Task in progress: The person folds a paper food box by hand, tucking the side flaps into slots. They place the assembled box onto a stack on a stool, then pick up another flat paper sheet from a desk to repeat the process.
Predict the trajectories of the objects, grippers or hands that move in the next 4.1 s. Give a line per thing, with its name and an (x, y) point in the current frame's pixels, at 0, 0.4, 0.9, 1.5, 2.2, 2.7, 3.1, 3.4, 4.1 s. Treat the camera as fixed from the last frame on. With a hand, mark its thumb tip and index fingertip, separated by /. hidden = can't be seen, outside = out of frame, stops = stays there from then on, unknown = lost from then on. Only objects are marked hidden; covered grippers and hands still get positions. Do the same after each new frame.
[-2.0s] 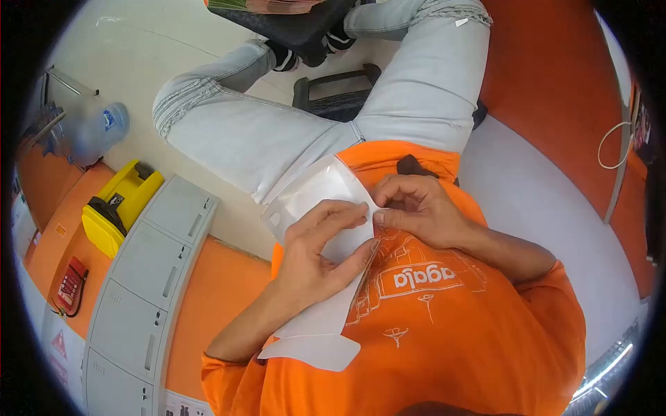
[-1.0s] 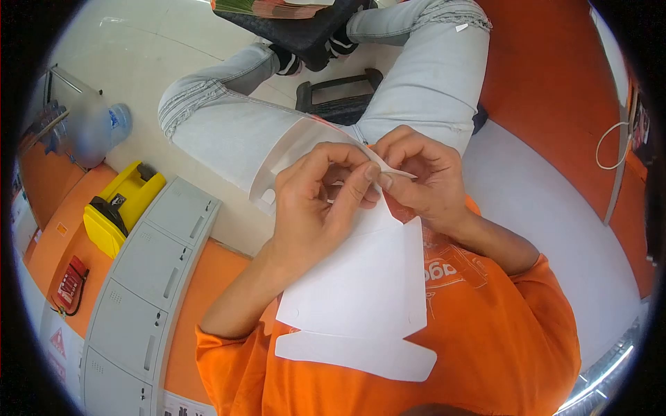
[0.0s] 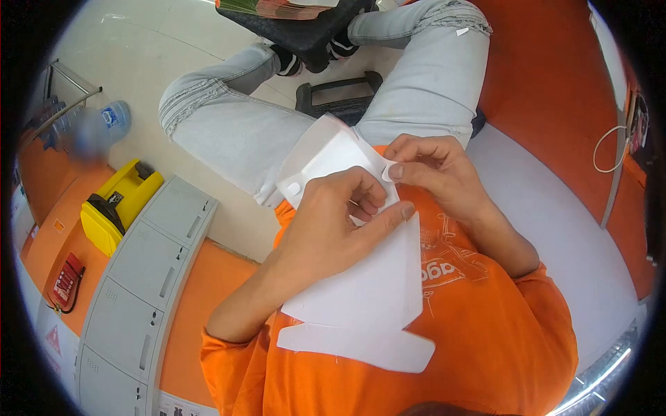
printed paper food box: (356, 255) (339, 230) (347, 242) (346, 221) (355, 206) (356, 200) (351, 200) (346, 192) (380, 195)
left hand: (390, 207)/(386, 199) (376, 199)/(377, 208) (376, 227)/(371, 235) (373, 205)/(368, 224) (378, 218)/(382, 219) (379, 213)/(382, 207) (372, 218)/(379, 202) (369, 213)/(377, 200) (299, 120)/(287, 68)
right hand: (395, 169)/(387, 170) (403, 177)/(399, 186) (399, 222)/(404, 223) (400, 220)/(398, 224) (401, 226)/(417, 226) (397, 215)/(414, 219) (401, 217)/(402, 212) (384, 219)/(389, 214) (375, 127)/(372, 119)

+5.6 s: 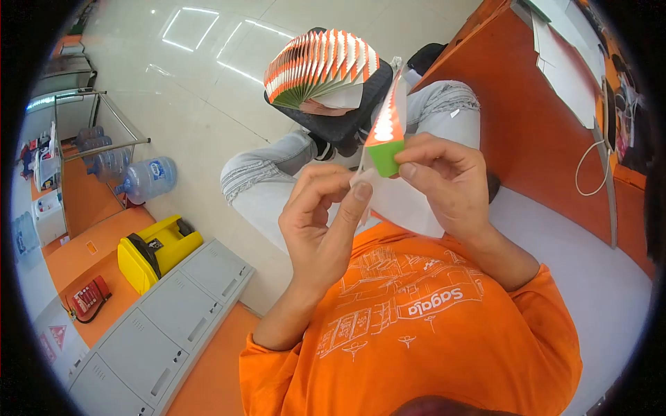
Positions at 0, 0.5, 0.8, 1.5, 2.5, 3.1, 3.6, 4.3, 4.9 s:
printed paper food box: (393, 172) (403, 178) (410, 167) (419, 167) (406, 187) (394, 185) (385, 176) (378, 150) (369, 192)
left hand: (366, 190)/(363, 182) (379, 192)/(367, 182) (380, 196)/(369, 187) (380, 198)/(373, 188) (378, 210)/(382, 191) (375, 178)/(382, 160) (352, 171)/(359, 156) (354, 154)/(353, 142) (335, 155)/(324, 146)
right hand: (406, 170)/(400, 154) (386, 187)/(384, 170) (399, 196)/(388, 173) (399, 203)/(392, 171) (404, 201)/(403, 181) (394, 176)/(394, 161) (382, 165)/(375, 147) (373, 158)/(374, 151) (423, 150)/(422, 139)

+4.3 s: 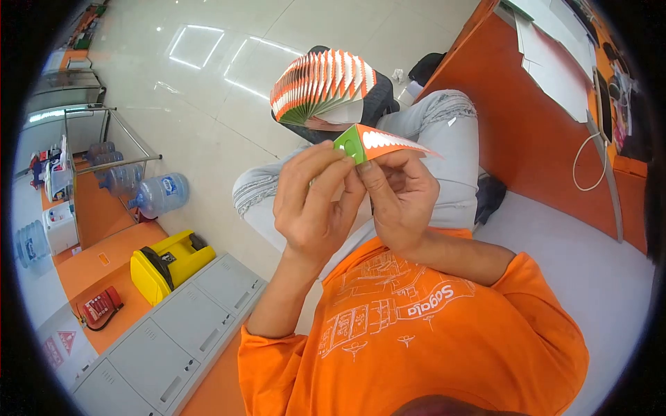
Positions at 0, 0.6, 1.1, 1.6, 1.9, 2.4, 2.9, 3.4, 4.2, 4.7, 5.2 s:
printed paper food box: (369, 161) (363, 199) (345, 202) (338, 177) (350, 197) (334, 192) (336, 182) (336, 186) (331, 187) (333, 189) (334, 197)
left hand: (349, 166)/(345, 155) (332, 168)/(322, 160) (310, 164)/(304, 162) (320, 174)/(325, 173) (330, 189)/(345, 173) (343, 187)/(338, 176) (349, 189)/(342, 184) (360, 197)/(356, 181) (352, 202)/(353, 186) (354, 205)/(354, 184) (354, 200)/(356, 182)
right hand: (365, 169)/(367, 162) (409, 159)/(407, 149) (381, 185)/(387, 177) (389, 187)/(378, 167) (390, 183)/(384, 166) (374, 181)/(373, 172) (369, 190)/(368, 181) (372, 188)/(373, 179) (374, 209)/(370, 197) (369, 219)/(371, 199) (366, 221)/(371, 192)

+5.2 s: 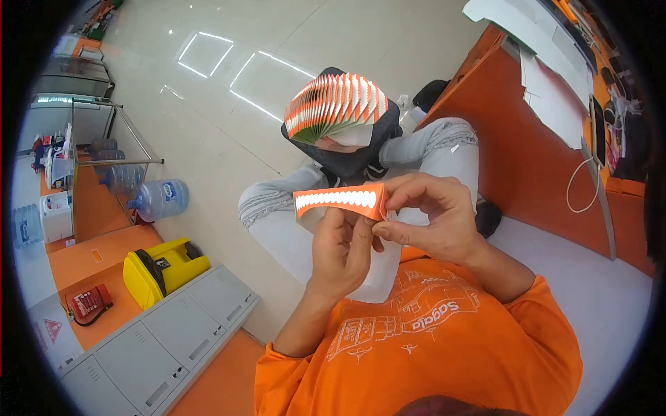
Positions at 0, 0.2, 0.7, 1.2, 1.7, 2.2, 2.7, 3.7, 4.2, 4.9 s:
printed paper food box: (354, 213) (352, 210) (356, 203) (356, 193) (368, 232) (386, 243) (374, 240) (450, 136) (386, 105) (384, 100)
left hand: (371, 216)/(373, 201) (369, 214)/(371, 196) (369, 210)/(361, 201) (384, 216)/(386, 202) (328, 197)/(312, 164) (335, 210)/(333, 176) (356, 208)/(343, 188) (452, 135)/(443, 132) (282, 104)/(304, 105) (291, 110)/(304, 109)
right hand: (383, 235)/(389, 210) (384, 233)/(385, 199) (383, 219)/(380, 184) (384, 217)/(387, 171) (388, 212)/(393, 185) (393, 204)/(397, 190) (372, 229)/(391, 229) (411, 184)/(420, 130) (357, 143)/(353, 112) (324, 154)/(316, 135)

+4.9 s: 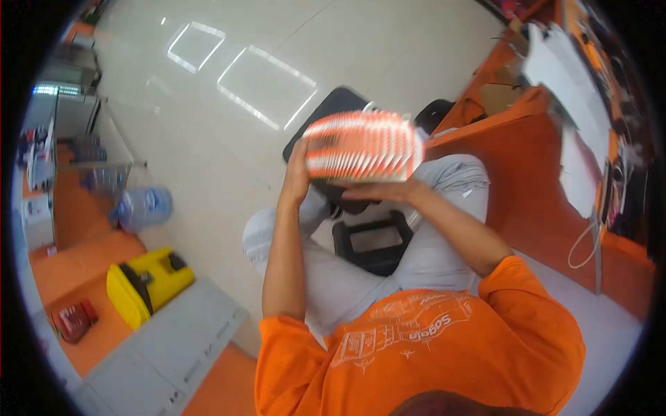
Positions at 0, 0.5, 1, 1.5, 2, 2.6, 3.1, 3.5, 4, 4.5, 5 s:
printed paper food box: (567, 92) (567, 92) (565, 96) (567, 97) hidden (390, 202) (298, 239) (351, 273) (383, 324) (389, 336) (384, 302)
left hand: (302, 142)/(314, 138) (279, 156)/(288, 150) (239, 205)/(242, 193) (233, 211)/(235, 200) (349, 169)/(330, 134) (303, 323)/(295, 267) (181, 349)/(190, 312) outside (376, 363)/(379, 362) (398, 353)/(393, 340) (374, 325)/(390, 317)
right hand: (343, 204)/(332, 178) (538, 240)/(540, 233) (603, 172)/(599, 164) (625, 144)/(624, 143) unknown

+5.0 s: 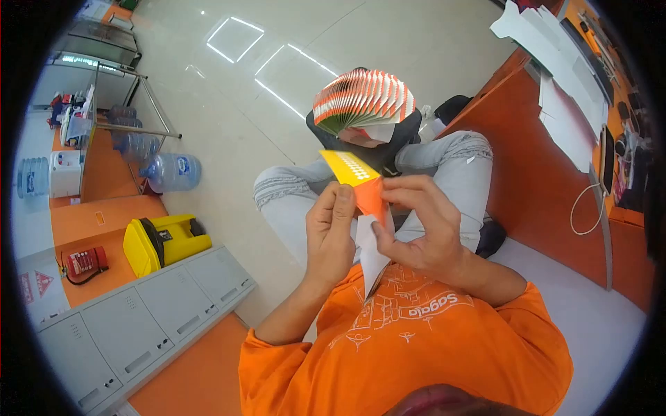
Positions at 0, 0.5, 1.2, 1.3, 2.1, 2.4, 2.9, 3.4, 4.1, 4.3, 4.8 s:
printed paper food box: (366, 208) (352, 168) (363, 161) (361, 161) (349, 169) (347, 166) (385, 167) (367, 194) (359, 220) (368, 220) (388, 190)
left hand: (343, 189)/(362, 196) (376, 201)/(373, 195) (380, 206)/(379, 190) (382, 207)/(381, 189) (382, 190)/(384, 168) (384, 183)/(384, 162) (395, 233)/(396, 193) (355, 219)/(335, 195) (331, 196)/(321, 203) (354, 215)/(345, 214) (362, 218)/(374, 207)
right hand: (376, 223)/(389, 192) (391, 197)/(388, 188) (396, 201)/(393, 193) (400, 200)/(395, 190) (403, 196)/(401, 184) (395, 201)/(395, 178) (437, 139)/(444, 130) (360, 141)/(354, 135) (395, 231)/(392, 220) (395, 225)/(392, 219) (395, 225)/(394, 214)

